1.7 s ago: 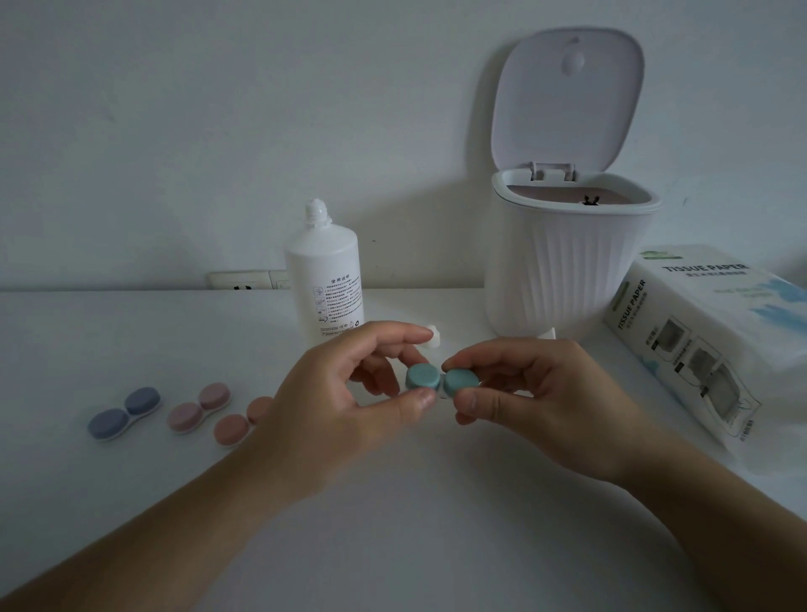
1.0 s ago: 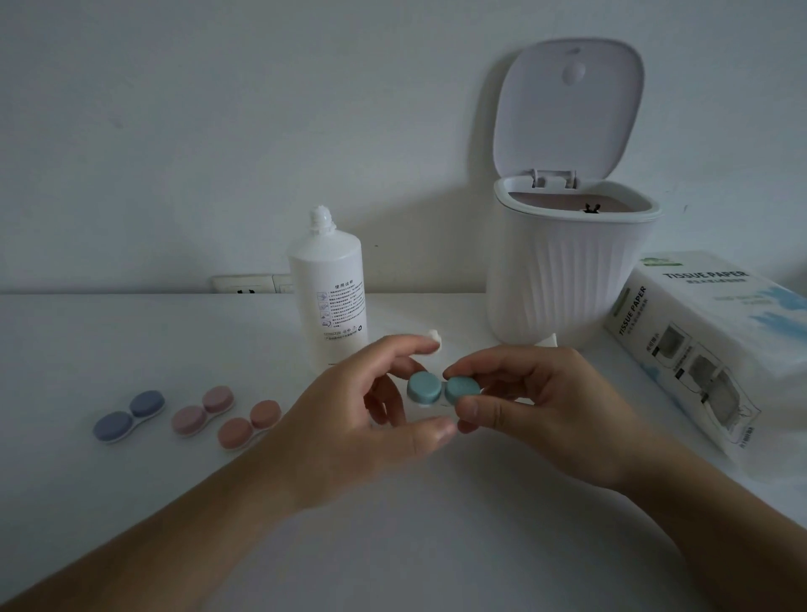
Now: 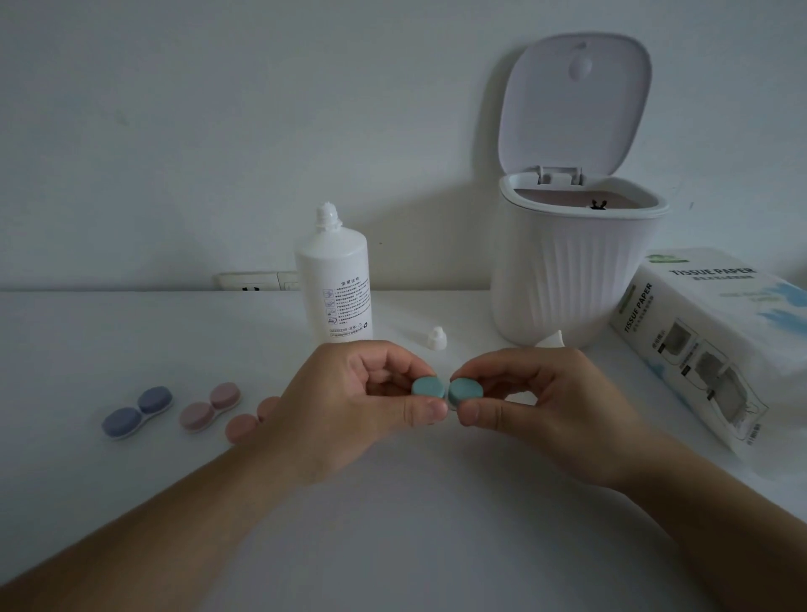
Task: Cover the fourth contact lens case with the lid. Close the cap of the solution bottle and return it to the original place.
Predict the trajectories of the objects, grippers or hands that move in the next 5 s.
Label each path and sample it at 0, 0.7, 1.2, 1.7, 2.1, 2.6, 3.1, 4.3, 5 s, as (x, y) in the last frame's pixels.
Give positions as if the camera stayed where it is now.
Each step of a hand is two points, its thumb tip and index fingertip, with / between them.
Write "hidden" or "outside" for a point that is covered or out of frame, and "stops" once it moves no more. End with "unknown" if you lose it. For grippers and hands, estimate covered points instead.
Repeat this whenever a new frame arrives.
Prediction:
teal contact lens case: (446, 391) (437, 389) (388, 415) (372, 411) stops
white solution bottle: (335, 288) (335, 288) (335, 288) (335, 288) (337, 299) (369, 298) (377, 322) (388, 333) (396, 334)
small white bottle cap: (436, 338) (436, 338) (436, 338) (438, 339) (440, 340) (495, 269) (482, 284) (492, 311) hidden
left hand: (452, 418)/(438, 386) (439, 404)/(424, 383) (390, 419)/(376, 403) (338, 323)/(276, 345) (361, 342)/(332, 291) (365, 360)/(351, 286) (360, 374)/(362, 295) (368, 384)/(371, 300) (375, 386)/(379, 296)
right hand: (459, 412)/(448, 380) (458, 409)/(444, 377) (462, 390)/(457, 391) (423, 333)/(443, 314) (434, 340)/(445, 348) (500, 279)/(485, 261) (485, 296)/(474, 274) (503, 265)/(501, 332) (490, 290)/(497, 331)

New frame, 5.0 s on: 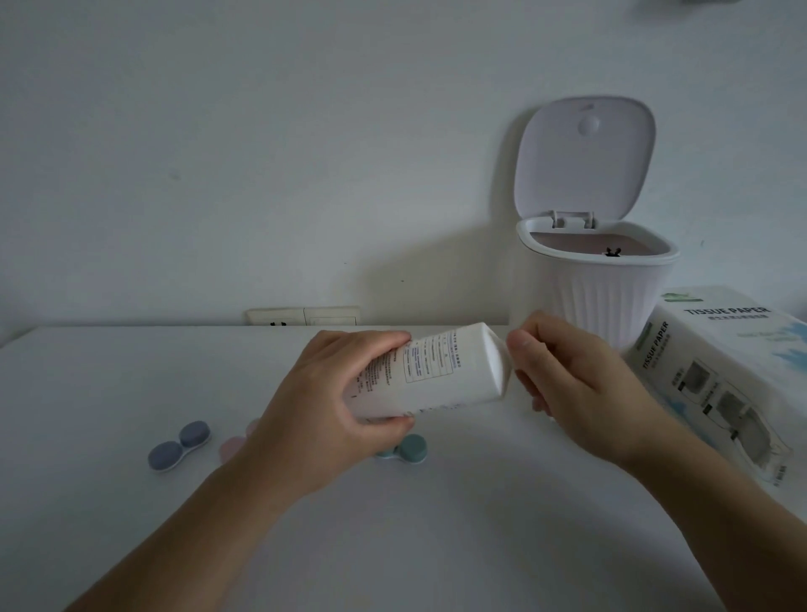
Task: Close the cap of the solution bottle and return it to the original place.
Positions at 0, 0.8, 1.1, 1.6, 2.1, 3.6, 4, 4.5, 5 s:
white solution bottle: (426, 374) (441, 374) (450, 372) (462, 351) (482, 258) hidden hidden hidden hidden
small white bottle cap: hidden hidden hidden (466, 248) (460, 195) hidden hidden hidden hidden
left hand: (405, 423)/(409, 337) (419, 407)/(418, 330) (430, 406)/(422, 333) (477, 415)/(459, 358) (375, 293)/(399, 289) unknown
right hand: (516, 335)/(521, 372) (521, 337)/(524, 387) (537, 311)/(509, 372) (458, 367)/(440, 330) (490, 293)/(479, 267) unknown

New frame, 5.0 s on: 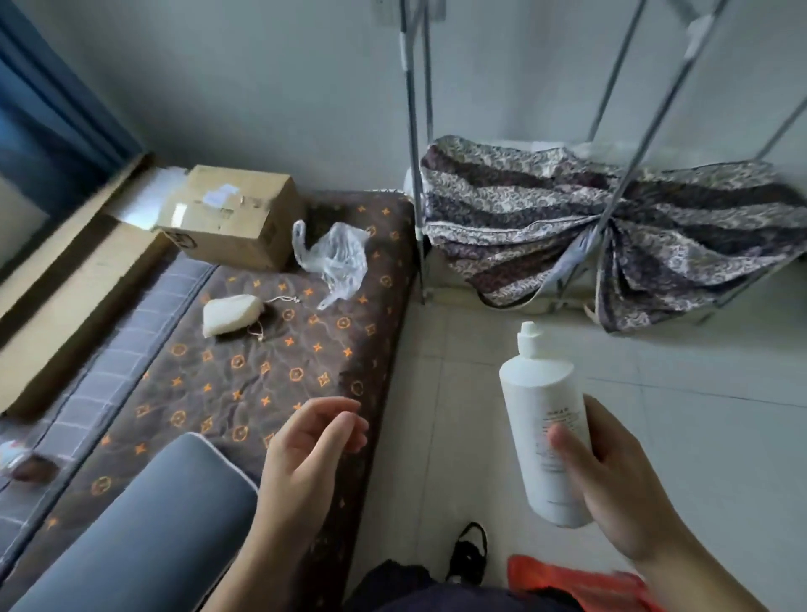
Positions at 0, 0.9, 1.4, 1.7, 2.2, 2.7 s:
white solution bottle: (549, 433) (541, 175) (551, 136) (551, 138) (552, 170) (552, 171)
small white bottle cap: (530, 339) (544, 138) (563, 122) (558, 127) (559, 163) (558, 162)
left hand: (350, 417)/(362, 412) (434, 155)/(441, 161) (473, 125)/(477, 129) (488, 130)/(490, 135) (484, 169)/(491, 161) (486, 168)/(495, 160)
right hand: (554, 430)/(537, 416) (535, 173)/(543, 169) (540, 143)/(558, 130) (543, 142)/(556, 131) (541, 174)/(557, 167) (543, 174)/(560, 168)

